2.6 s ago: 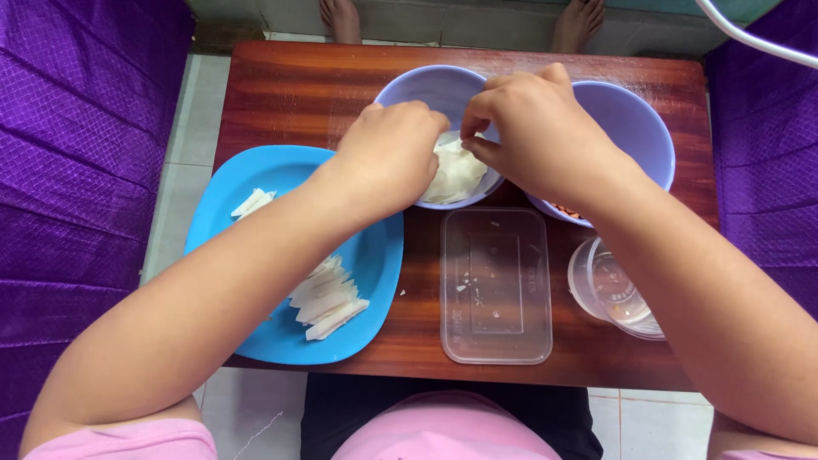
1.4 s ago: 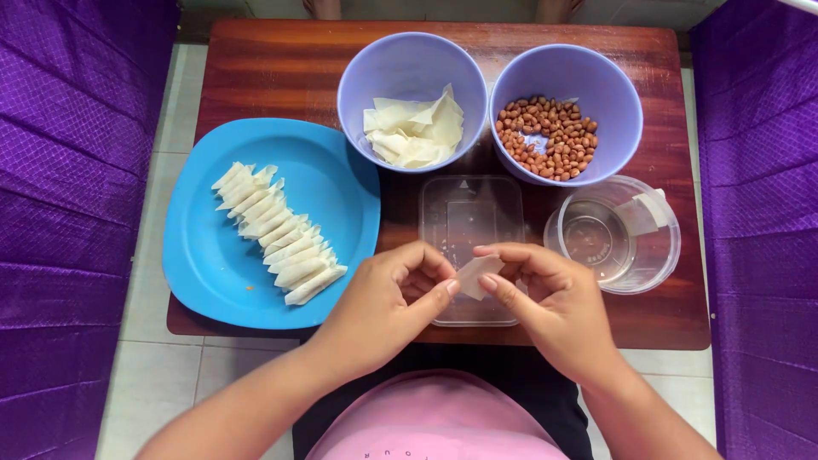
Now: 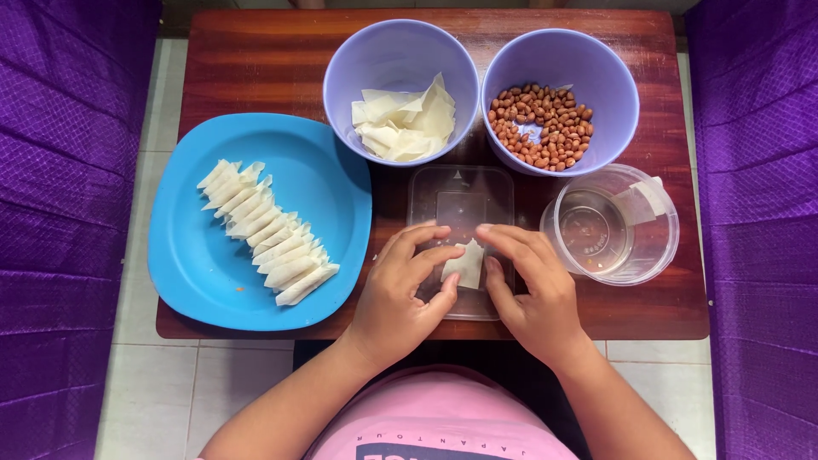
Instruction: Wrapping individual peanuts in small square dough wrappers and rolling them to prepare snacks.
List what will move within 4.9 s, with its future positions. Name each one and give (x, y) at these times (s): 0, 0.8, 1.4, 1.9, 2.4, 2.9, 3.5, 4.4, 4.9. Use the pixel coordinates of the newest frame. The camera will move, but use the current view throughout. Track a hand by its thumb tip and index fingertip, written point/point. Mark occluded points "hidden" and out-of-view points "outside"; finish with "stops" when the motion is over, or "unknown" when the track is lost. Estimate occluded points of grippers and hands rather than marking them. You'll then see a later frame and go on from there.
left hand: (455, 273)/(461, 249) (459, 295)/(460, 268) (510, 145)/(496, 159) (509, 126)/(504, 131) (501, 120)/(502, 127) (501, 119)/(503, 137) (502, 110)/(505, 131) (507, 110)/(507, 130) (508, 113)/(505, 136)
right hand: (489, 256)/(477, 232) (474, 279)/(472, 258) (597, 150)/(585, 132) (544, 148)/(533, 143) (535, 142)/(538, 133) (534, 139)/(536, 130) (547, 138)/(533, 139) (535, 155)/(539, 139) (530, 149)/(540, 146)

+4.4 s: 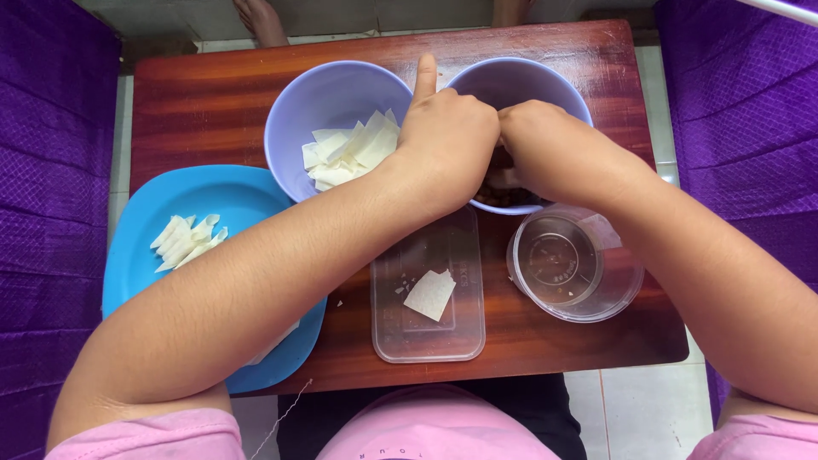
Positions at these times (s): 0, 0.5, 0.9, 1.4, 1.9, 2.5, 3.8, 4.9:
left hand: (466, 138)/(469, 158) (468, 141)/(468, 163) (485, 148)/(490, 160) (409, 338)/(418, 321) (425, 313)/(429, 286) (426, 313)/(427, 297) (426, 316)/(420, 304) (421, 317)/(413, 312)
right hand: (500, 182)/(502, 165) (495, 175)/(505, 172) (518, 157)/(531, 153) (439, 346)/(440, 334) (438, 313)/(437, 308) stops

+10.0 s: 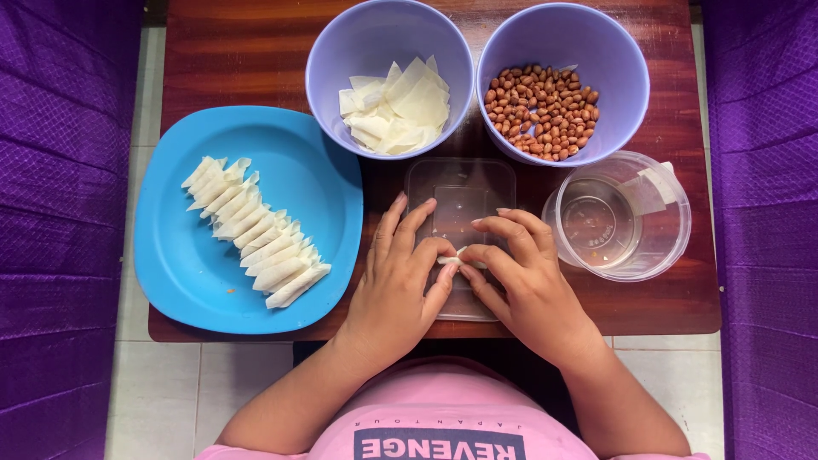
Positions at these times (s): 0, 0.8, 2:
right hand: (465, 267)/(466, 259) (463, 264)/(466, 258) (555, 251)/(584, 268)

